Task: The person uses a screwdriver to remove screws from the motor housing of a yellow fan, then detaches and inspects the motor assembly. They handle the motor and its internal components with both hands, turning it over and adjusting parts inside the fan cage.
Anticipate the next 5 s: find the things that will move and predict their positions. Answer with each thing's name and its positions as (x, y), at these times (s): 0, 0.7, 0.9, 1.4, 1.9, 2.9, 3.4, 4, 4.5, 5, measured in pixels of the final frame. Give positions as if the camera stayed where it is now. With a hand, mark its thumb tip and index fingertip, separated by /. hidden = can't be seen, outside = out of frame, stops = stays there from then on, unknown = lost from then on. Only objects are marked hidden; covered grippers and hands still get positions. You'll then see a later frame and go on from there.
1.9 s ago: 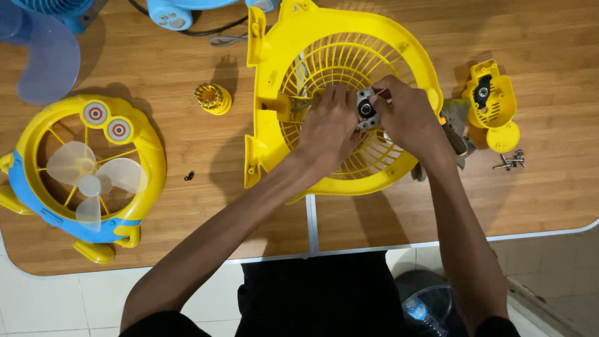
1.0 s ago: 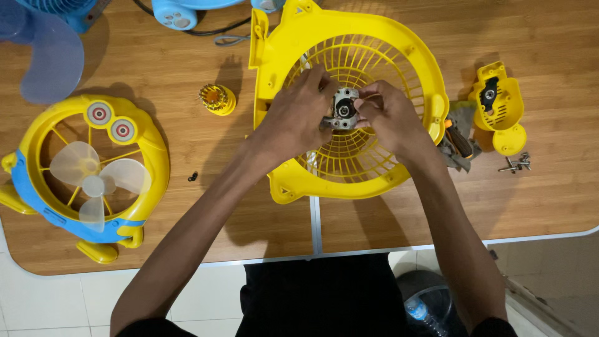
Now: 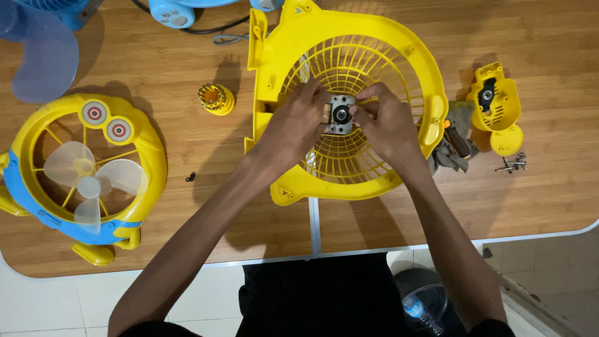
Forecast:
cylindrical metal rotor: hidden hidden hidden hidden hidden (456, 156) (432, 142) (470, 104) (350, 109) (343, 111)
left hand: (322, 129)/(328, 98) (307, 123)/(322, 105) (309, 123)/(324, 103) (306, 126)/(324, 102) (315, 122)/(322, 106) (398, 120)/(401, 115) (384, 117)/(388, 111) (343, 107)/(350, 90) (331, 110)/(341, 99) (329, 118)/(340, 105)
right hand: (353, 110)/(360, 100) (355, 108)/(356, 98) (355, 106)/(355, 97) (349, 133)/(354, 89) (349, 133)/(351, 94) (460, 115)/(464, 105) (415, 148)/(427, 128) (462, 110)/(476, 90) (347, 119)/(349, 99) (348, 120)/(346, 107)

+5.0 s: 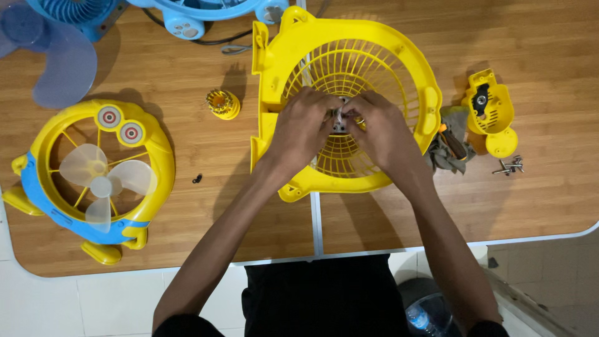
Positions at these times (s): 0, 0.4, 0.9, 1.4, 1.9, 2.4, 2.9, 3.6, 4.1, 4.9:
yellow fan cage housing: (346, 106) (346, 106) (346, 106) (346, 106) (346, 106) (346, 106) (346, 106) (354, 107) (357, 113) (367, 113)
square metal motor stator: (339, 116) (340, 115) (340, 115) (340, 115) (341, 116) (340, 115) (338, 113) (326, 114) stops
cylindrical metal rotor: (342, 114) (342, 115) (340, 113) (339, 114) (341, 115) (339, 115) (342, 113) (354, 115) (363, 116) (363, 116)
black bearing bracket: (481, 99) (481, 99) (481, 99) (481, 99) (481, 99) (481, 99) (481, 99) (481, 99) (490, 97) (501, 97)
left hand: (329, 122)/(339, 109) (320, 120)/(327, 108) (320, 120)/(329, 107) (321, 120)/(328, 108) (321, 121)/(328, 109) (323, 121)/(333, 110) (324, 120)/(334, 111) (419, 118)/(426, 107) (459, 121)/(466, 111) (461, 116)/(467, 108)
right hand: (346, 123)/(344, 111) (347, 116)/(350, 114) (356, 126)/(354, 119) (344, 119)/(352, 116) (343, 119)/(352, 114) (342, 119)/(349, 115) (343, 121)/(354, 113) (478, 104)/(486, 97) (483, 103)/(491, 109) (500, 103)/(514, 95)

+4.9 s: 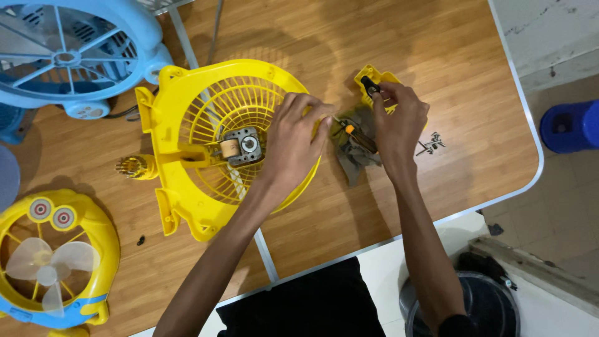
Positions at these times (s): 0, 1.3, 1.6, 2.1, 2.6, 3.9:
square metal motor stator: (243, 146) (261, 142) (263, 143) stops
cylindrical metal rotor: (249, 144) hidden hidden (236, 147) (234, 146) hidden
black bearing bracket: (373, 90) (249, 138) (249, 139) (249, 143) (250, 140) (252, 145)
left hand: (328, 121)/(330, 112) (240, 144)/(239, 121) (245, 148)/(243, 127) (244, 153)/(243, 130) (247, 151)/(244, 130) (253, 161)/(250, 126)
right hand: (375, 95)/(383, 85) (256, 142)/(251, 132) (256, 142)/(250, 132) (254, 149)/(249, 129) (258, 141)/(251, 127) (255, 156)/(249, 133)

